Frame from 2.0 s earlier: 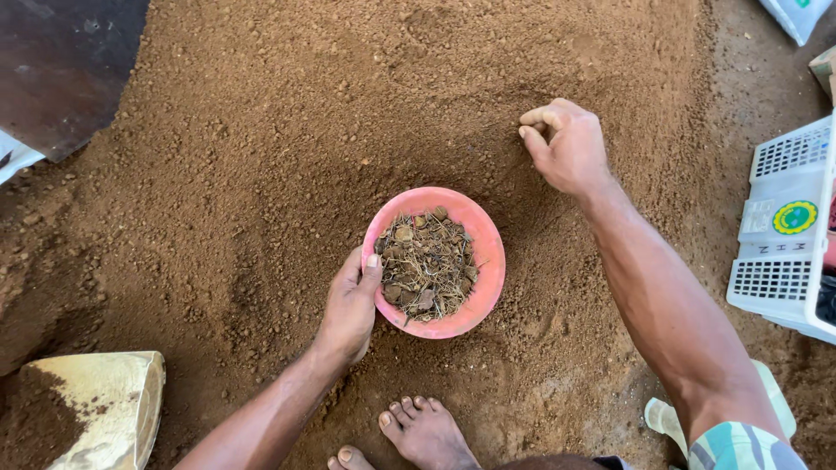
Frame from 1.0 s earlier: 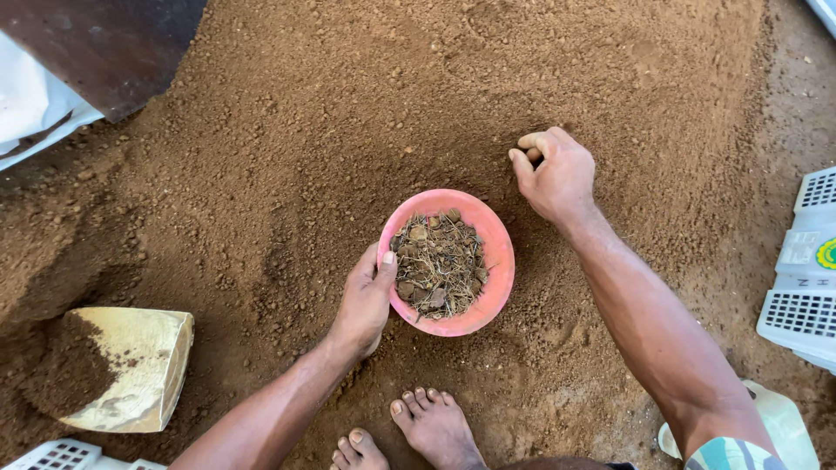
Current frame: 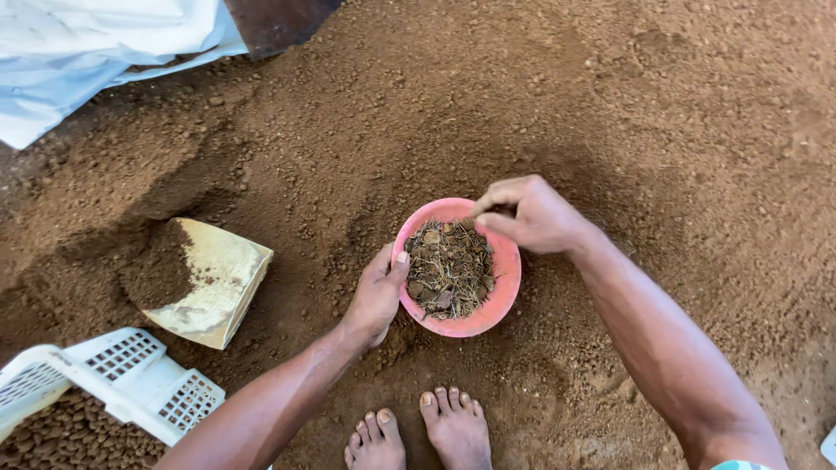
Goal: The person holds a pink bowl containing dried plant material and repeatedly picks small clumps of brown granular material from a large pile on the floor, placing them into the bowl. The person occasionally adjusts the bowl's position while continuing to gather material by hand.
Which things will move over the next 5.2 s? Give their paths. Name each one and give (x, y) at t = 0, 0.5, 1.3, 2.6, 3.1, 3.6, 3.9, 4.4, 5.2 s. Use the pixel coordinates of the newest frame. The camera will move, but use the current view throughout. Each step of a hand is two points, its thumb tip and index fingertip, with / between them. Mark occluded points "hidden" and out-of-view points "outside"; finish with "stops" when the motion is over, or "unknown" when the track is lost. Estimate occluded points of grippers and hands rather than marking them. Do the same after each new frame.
pink plastic bowl of dried plant debris: (456, 268) (423, 266) (416, 276) (438, 298) (438, 313) (428, 318) (410, 327) (400, 326) (380, 316)
left hand: (406, 256)/(417, 246) (370, 263)/(380, 250) (365, 271)/(377, 259) (390, 286)/(402, 282) (391, 300)/(401, 291) (379, 309)/(391, 296) (362, 319)/(373, 307) (353, 323)/(362, 311) (331, 322)/(340, 308)
right hand: (483, 223)/(478, 218) (451, 127)/(453, 126) (443, 176)/(436, 169) (497, 211)/(498, 209) (490, 212)/(478, 206) (452, 256)/(439, 249) (424, 218)/(414, 220) (425, 242)/(416, 238) (392, 268)/(383, 265)

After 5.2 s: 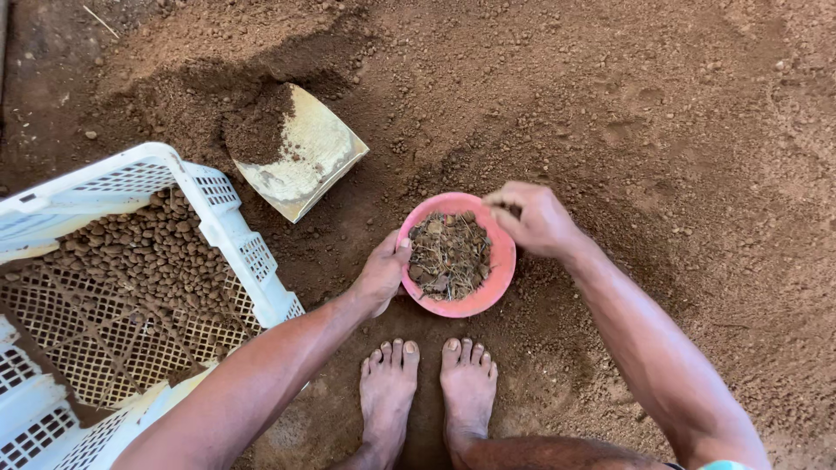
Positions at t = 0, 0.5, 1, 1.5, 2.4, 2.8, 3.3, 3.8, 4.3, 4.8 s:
pink plastic bowl of dried plant debris: (456, 255) (442, 243) (443, 238) (450, 236) (453, 237) (458, 234) (472, 265) (477, 257) stops
left hand: (410, 240)/(420, 231) (396, 236)/(404, 226) (394, 231)/(406, 219) (403, 228)/(413, 218) (405, 224)/(415, 214) (409, 221)/(419, 210) (432, 244)/(430, 244) (549, 331)/(547, 312) (497, 262)/(498, 237) (496, 268)/(499, 240)
right hand: (495, 213)/(487, 206) (471, 155)/(476, 153) (484, 188)/(471, 186) (504, 121)/(506, 120) (501, 125)/(503, 124) (493, 207)/(488, 200) (507, 313)/(500, 304) (473, 361)/(464, 357) (542, 277)/(546, 274) (560, 269)/(556, 276)

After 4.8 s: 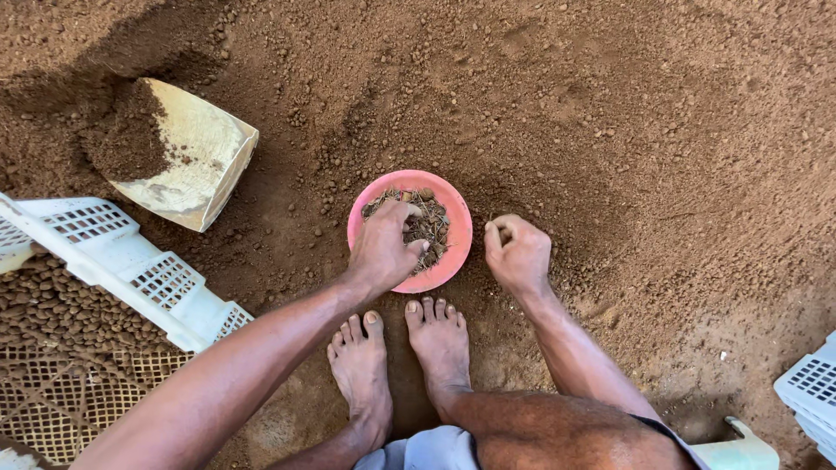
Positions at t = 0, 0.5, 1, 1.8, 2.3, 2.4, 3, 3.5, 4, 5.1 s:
pink plastic bowl of dried plant debris: (410, 231) (410, 231) (410, 231) (447, 225) (504, 197) (506, 194) (536, 186) (529, 160) (575, 167) (577, 266)
left hand: (424, 247)/(419, 216) (399, 241)/(393, 214) (359, 224)/(337, 209) (400, 238)/(407, 220) (450, 213)/(457, 193) (456, 210)/(464, 187) (485, 201)/(491, 181) (484, 180)/(492, 159) (535, 181)/(544, 164) (539, 260)/(552, 248)
right hand: (492, 224)/(490, 232) (516, 188)/(520, 185) (487, 229)/(485, 216) (637, 129)/(640, 125) (634, 124)/(635, 122) (635, 127)/(639, 125) (693, 91)/(701, 84) (664, 235)/(669, 229) (629, 299)/(621, 302) (701, 305)/(702, 301)

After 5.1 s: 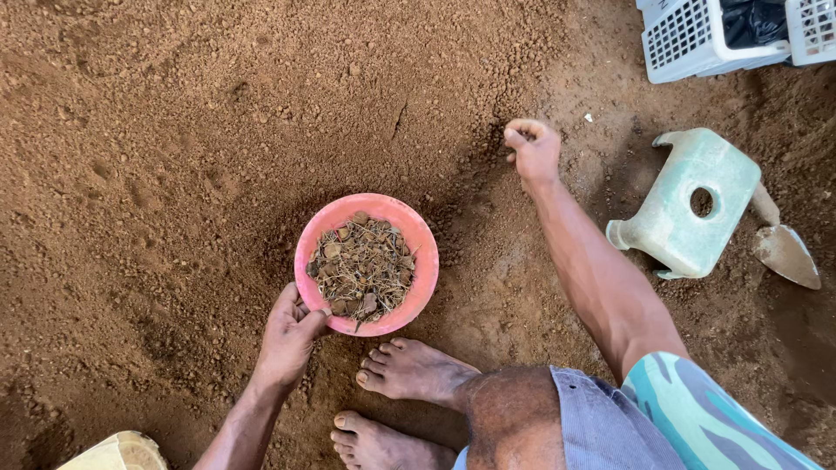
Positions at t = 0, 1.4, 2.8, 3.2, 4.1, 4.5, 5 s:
pink plastic bowl of dried plant debris: (366, 265) (397, 272) (149, 464) (205, 419) (277, 370) (290, 342) (255, 329)
left hand: (324, 315)/(325, 291) (356, 315)/(355, 298) outside outside/(153, 459) (234, 426)/(233, 403) (248, 397)/(247, 368) (219, 390)/(209, 360)
right hand: (506, 134)/(503, 130) (516, 162)/(511, 150) (247, 178)/(255, 152) (319, 301)/(320, 303) (327, 277)/(330, 276) (335, 305)/(318, 289) (419, 162)/(407, 157)

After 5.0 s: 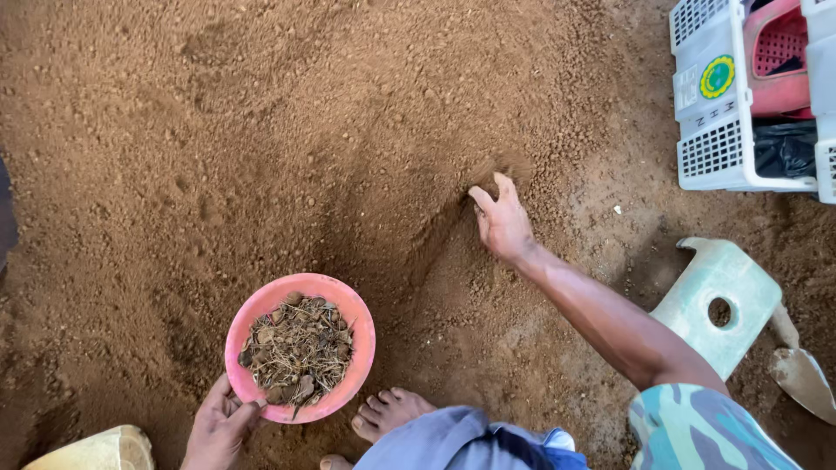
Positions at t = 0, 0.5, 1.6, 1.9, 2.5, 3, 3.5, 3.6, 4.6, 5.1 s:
pink plastic bowl of dried plant debris: (299, 347) (339, 282) (427, 256) (445, 253) (460, 249) (456, 251) (459, 241) (458, 241) (426, 234) (404, 243)
left hand: (259, 400)/(253, 370) (295, 331)/(293, 305) (385, 288)/(383, 272) (400, 282)/(400, 261) (417, 277)/(418, 254) (416, 279)/(416, 262) (414, 271)/(417, 245) (415, 270)/(417, 248) (384, 269)/(381, 249) (362, 288)/(359, 263)
right hand: (474, 214)/(464, 209) (547, 121)/(548, 117) (559, 153)/(552, 157) (551, 153)/(555, 159) (553, 157)/(548, 161) (542, 167)/(540, 170) (558, 165)/(557, 162) (552, 152)/(550, 151) (510, 47)/(507, 51) (462, 51)/(461, 47)

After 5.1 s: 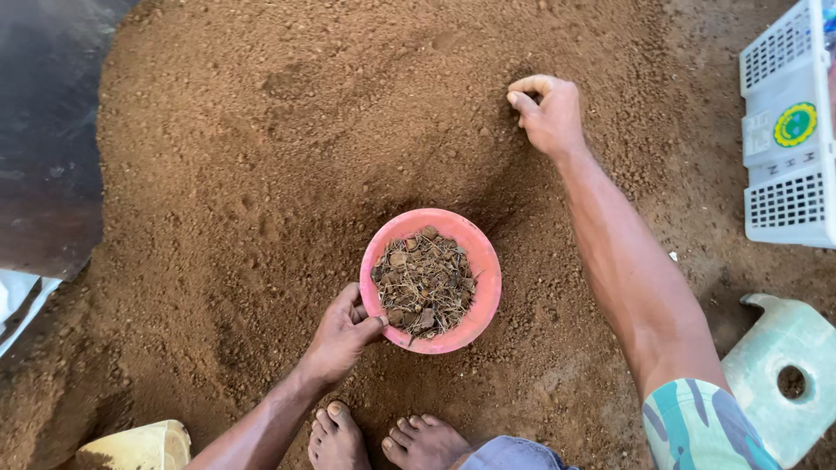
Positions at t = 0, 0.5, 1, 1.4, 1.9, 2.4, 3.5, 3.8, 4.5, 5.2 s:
pink plastic bowl of dried plant debris: (430, 281) (370, 325) (266, 386) outside outside (91, 408) outside outside outside outside
left hand: (384, 320)/(384, 294) (313, 363)/(319, 331) (229, 439)/(223, 406) outside outside outside/(78, 458) outside outside outside outside
right hand: (512, 98)/(512, 94) (408, 275)/(399, 272) (274, 356)/(267, 343) (290, 414)/(274, 401) (136, 269)/(143, 276) (75, 248)/(75, 250) (122, 300)/(111, 275) (46, 226)/(35, 182) (121, 295)/(128, 252) (31, 326)/(40, 286)

